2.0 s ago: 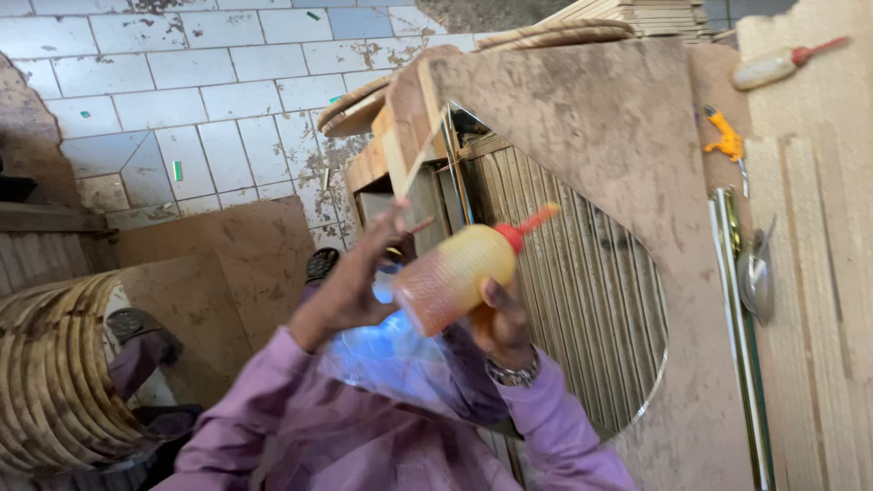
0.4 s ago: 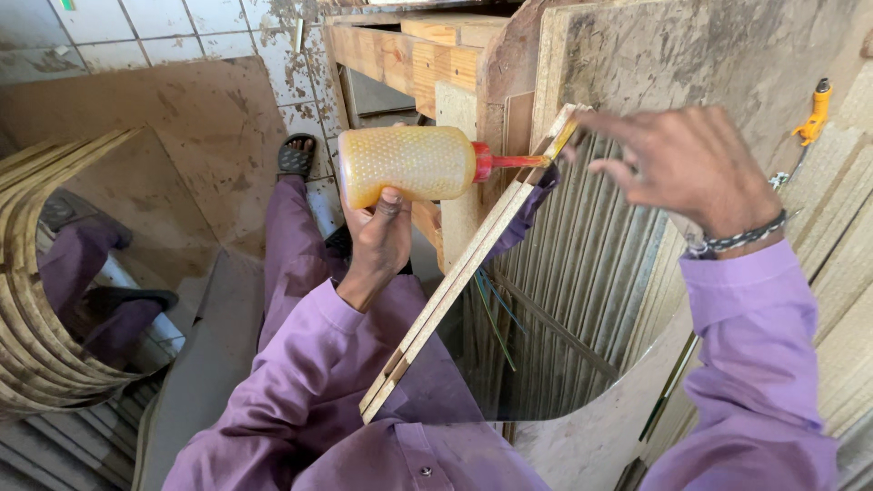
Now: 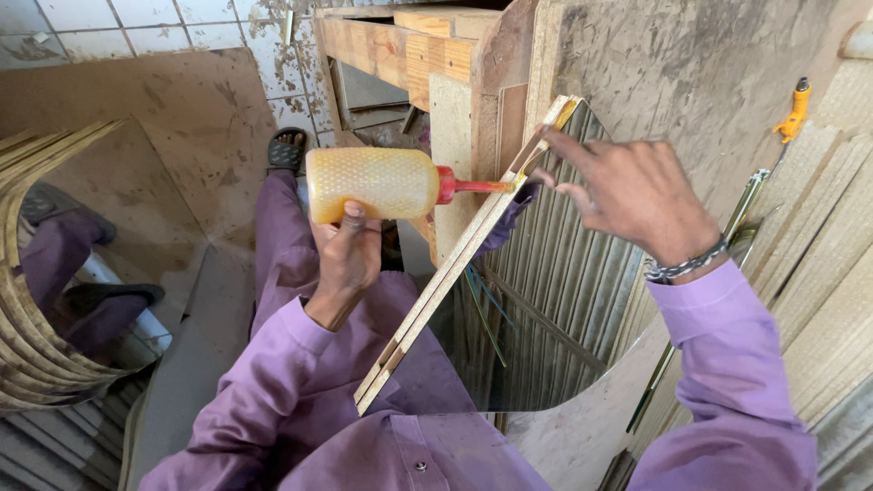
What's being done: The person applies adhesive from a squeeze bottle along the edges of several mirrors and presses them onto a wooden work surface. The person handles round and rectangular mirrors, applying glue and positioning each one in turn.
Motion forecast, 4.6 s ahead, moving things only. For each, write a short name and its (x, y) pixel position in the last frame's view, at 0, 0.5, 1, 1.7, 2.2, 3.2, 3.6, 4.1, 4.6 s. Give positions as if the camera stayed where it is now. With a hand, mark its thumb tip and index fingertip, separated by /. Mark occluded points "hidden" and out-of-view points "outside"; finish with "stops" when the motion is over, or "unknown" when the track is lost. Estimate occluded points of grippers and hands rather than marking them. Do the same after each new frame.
yellow glue squeeze bottle with red nozzle: (378, 184) (339, 222) (299, 295) (247, 432) (251, 402) (240, 417) (219, 418) (215, 424) (351, 259)
left hand: (352, 206)/(349, 166) (309, 235)/(316, 203) (269, 311)/(276, 273) (241, 463)/(210, 400) (251, 437)/(213, 361) (223, 450)/(209, 381) (187, 447)/(196, 379) outside/(175, 364) (397, 300)/(312, 217)
right hand: (563, 194)/(551, 130) (520, 264)/(487, 209) (450, 361)/(427, 293) (472, 285)/(446, 249) (547, 224)/(521, 185) (412, 397)/(377, 363) (391, 422)/(363, 389) (516, 243)/(509, 193) (557, 202)/(529, 168)

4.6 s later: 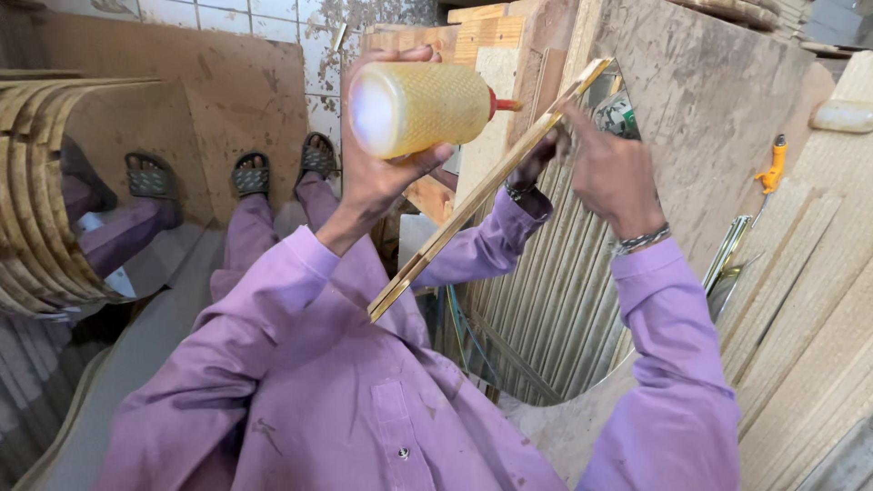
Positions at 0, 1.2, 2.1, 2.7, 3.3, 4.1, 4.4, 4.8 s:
yellow glue squeeze bottle with red nozzle: (423, 106) (479, 64) (430, 116) (364, 179) (323, 230) (370, 170) (390, 156) (352, 194)
left hand: (454, 155)/(399, 61) (483, 75)/(469, 39) (421, 117)/(408, 87) (356, 178)/(361, 153) (314, 235)/(301, 202) (377, 194)/(355, 134) (392, 167)/(370, 119) (341, 200)/(337, 160)
right hand: (582, 146)/(563, 108) (599, 129)/(596, 58) (559, 169)/(553, 106) (524, 225)/(503, 157) (460, 300)/(434, 227) (509, 225)/(514, 156) (527, 207)/(564, 120) (480, 269)/(480, 180)

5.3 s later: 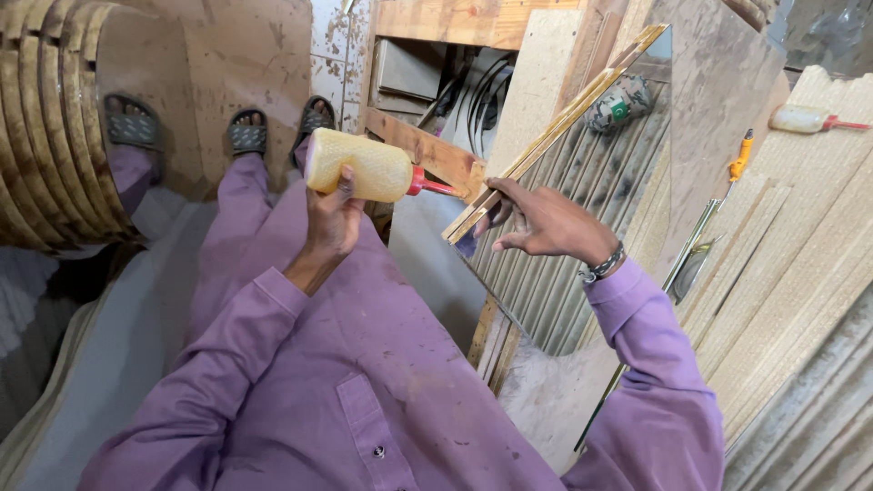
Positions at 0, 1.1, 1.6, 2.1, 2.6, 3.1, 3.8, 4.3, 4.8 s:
yellow glue squeeze bottle with red nozzle: (362, 166) (329, 176) (353, 176) (355, 164) (340, 155) (386, 185) (538, 383) (563, 393) (562, 393)
arch-shaped mirror with wooden backing: (573, 211) (573, 211) (573, 211) (573, 211) (573, 211) (573, 211) (573, 211) (553, 240) (564, 226)
left hand: (349, 168)/(348, 141) (317, 186)/(313, 148) (344, 207)/(328, 143) (339, 176)/(341, 143) (308, 141)/(339, 143) (355, 175)/(383, 174) (495, 360)/(480, 358) (509, 302)/(486, 268) (488, 273)/(482, 262)
right hand: (493, 254)/(487, 179) (454, 302)/(440, 241) (470, 262)/(475, 204) (456, 278)/(462, 222) (579, 181)/(544, 136) (546, 202)/(516, 172) (528, 393)/(571, 398) (546, 384)/(562, 410) (505, 389)/(503, 384)

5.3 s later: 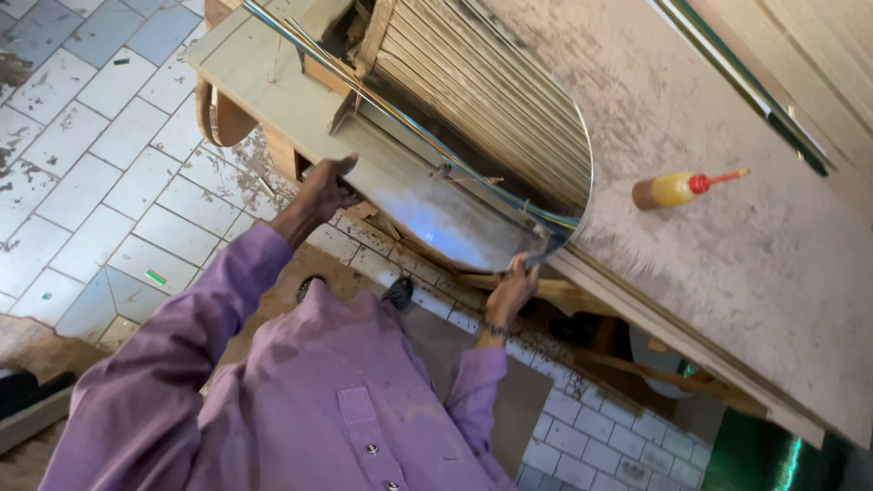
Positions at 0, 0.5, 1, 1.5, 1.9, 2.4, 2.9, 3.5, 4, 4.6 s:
yellow glue squeeze bottle with red nozzle: (666, 191) (666, 191) (666, 191) (666, 191) (666, 191) (666, 191) (667, 174) (322, 132) (217, 132) (234, 145)
arch-shaped mirror with wooden backing: (416, 116) (420, 113) (421, 114) (416, 117) (419, 105) (435, 109) (436, 76) stops
left hand: (352, 158)/(358, 169) (361, 142)/(371, 153) (331, 114)/(270, 110) (330, 113)/(270, 107) (333, 112)/(278, 108) (337, 115)/(282, 109) (408, 192)/(370, 177) (362, 138)/(258, 136) (217, 130)/(161, 142) (208, 160)/(202, 160)
right hand: (524, 255)/(522, 258) (533, 241)/(548, 234) (535, 243)/(553, 241) (533, 241)/(543, 232) (541, 233)/(546, 227) (546, 248)/(541, 247) (645, 168)/(707, 156) (367, 122)/(327, 104) (251, 54)/(198, 10) (258, 54)/(217, 36)

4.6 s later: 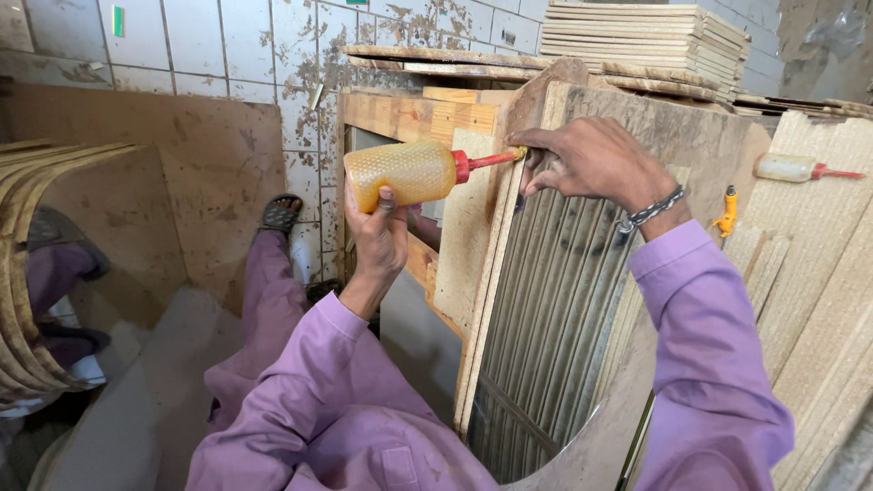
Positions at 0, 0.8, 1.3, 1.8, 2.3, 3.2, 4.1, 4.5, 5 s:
yellow glue squeeze bottle with red nozzle: (402, 175) (392, 249) (385, 316) (365, 424) (417, 411) (382, 394) (382, 438) (391, 448) (384, 438)
left hand: (385, 188)/(369, 158) (372, 250)/(378, 227) (367, 312)/(370, 290) (393, 413)/(338, 384) (439, 397)/(403, 379) (372, 392)/(355, 364) (367, 433)/(371, 410) (376, 444)/(381, 418) (366, 436)/(381, 408)
right hand: (528, 197)/(518, 136) (561, 220)/(501, 200) (541, 280)/(485, 262) (514, 311)/(477, 284) (552, 278)/(512, 245) (519, 353)/(471, 344) (495, 429)/(458, 420) (498, 449)/(457, 443) (500, 471)/(460, 467)

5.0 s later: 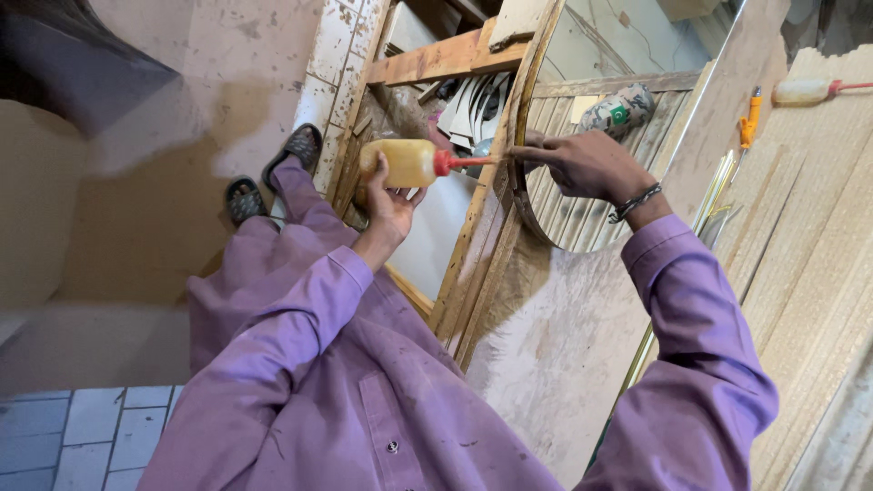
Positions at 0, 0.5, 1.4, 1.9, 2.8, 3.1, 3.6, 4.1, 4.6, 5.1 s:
yellow glue squeeze bottle with red nozzle: (401, 164) (392, 91) outside outside outside outside outside outside outside outside
left hand: (380, 155)/(398, 154) (373, 84)/(394, 83) outside outside outside outside outside outside outside outside
right hand: (555, 163)/(508, 148) (569, 70)/(554, 28) (584, 79)/(533, 59) outside outside outside outside outside outside outside

